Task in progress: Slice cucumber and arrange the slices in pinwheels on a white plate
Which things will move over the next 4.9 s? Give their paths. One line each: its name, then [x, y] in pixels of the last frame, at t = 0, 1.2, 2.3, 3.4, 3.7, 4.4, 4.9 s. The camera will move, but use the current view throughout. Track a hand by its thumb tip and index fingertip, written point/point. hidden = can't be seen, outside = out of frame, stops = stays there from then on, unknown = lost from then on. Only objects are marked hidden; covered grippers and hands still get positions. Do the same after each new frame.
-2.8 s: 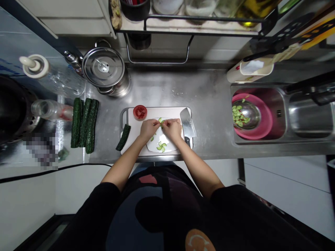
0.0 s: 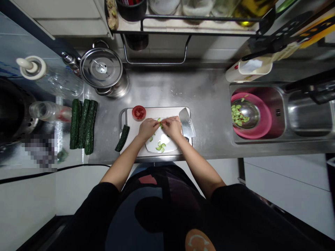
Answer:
left hand: [157, 124]/[158, 125] [157, 123]/[159, 125] [158, 124]/[159, 125] [138, 116]/[138, 115] [138, 115]/[138, 115] [163, 144]/[164, 146] [168, 143]/[168, 144]
right hand: [163, 124]/[160, 124] [163, 123]/[161, 124] [163, 124]/[161, 125] [160, 135]/[158, 137] [160, 137]/[158, 139] [167, 145]/[164, 146] [171, 142]/[170, 143]

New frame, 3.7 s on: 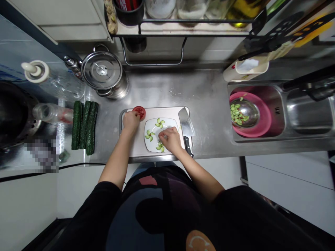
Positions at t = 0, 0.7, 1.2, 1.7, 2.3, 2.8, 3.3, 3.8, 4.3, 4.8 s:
small red tomato piece: hidden [165, 144] [170, 141] [171, 136] [171, 133] [172, 133] [172, 132] [172, 132] [166, 131] [170, 131]
left hand: [137, 116]/[138, 115] [163, 144]/[164, 146] [168, 142]/[168, 143] [170, 137]/[170, 139] [169, 134]/[170, 136] [171, 134]/[171, 135] [171, 134]/[171, 134] [170, 134]/[172, 134] [165, 130]/[166, 132] [168, 131]/[168, 133]
right hand: [160, 136]/[158, 138] [166, 145]/[164, 145] [171, 141]/[169, 142] [173, 137]/[172, 139] [176, 135]/[173, 135] stops

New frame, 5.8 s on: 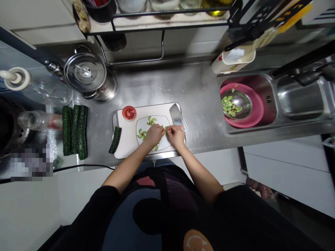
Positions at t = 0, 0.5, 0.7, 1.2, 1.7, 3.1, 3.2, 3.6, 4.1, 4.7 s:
left hand: [163, 131]/[163, 133] [163, 131]/[164, 132] [162, 131]/[164, 133] [162, 128]/[162, 132] [161, 129]/[161, 132] [163, 129]/[161, 135] [163, 129]/[161, 135] [159, 126]/[159, 131] [146, 126]/[148, 126] [149, 122]/[149, 124]
right hand: [168, 130]/[166, 131] [168, 130]/[165, 131] [168, 130]/[165, 130] [169, 130]/[166, 131] [169, 130]/[166, 131] [168, 130]/[164, 130] [167, 130]/[164, 130] [169, 130]/[166, 130] [164, 136]/[161, 138] [158, 144]/[157, 145]

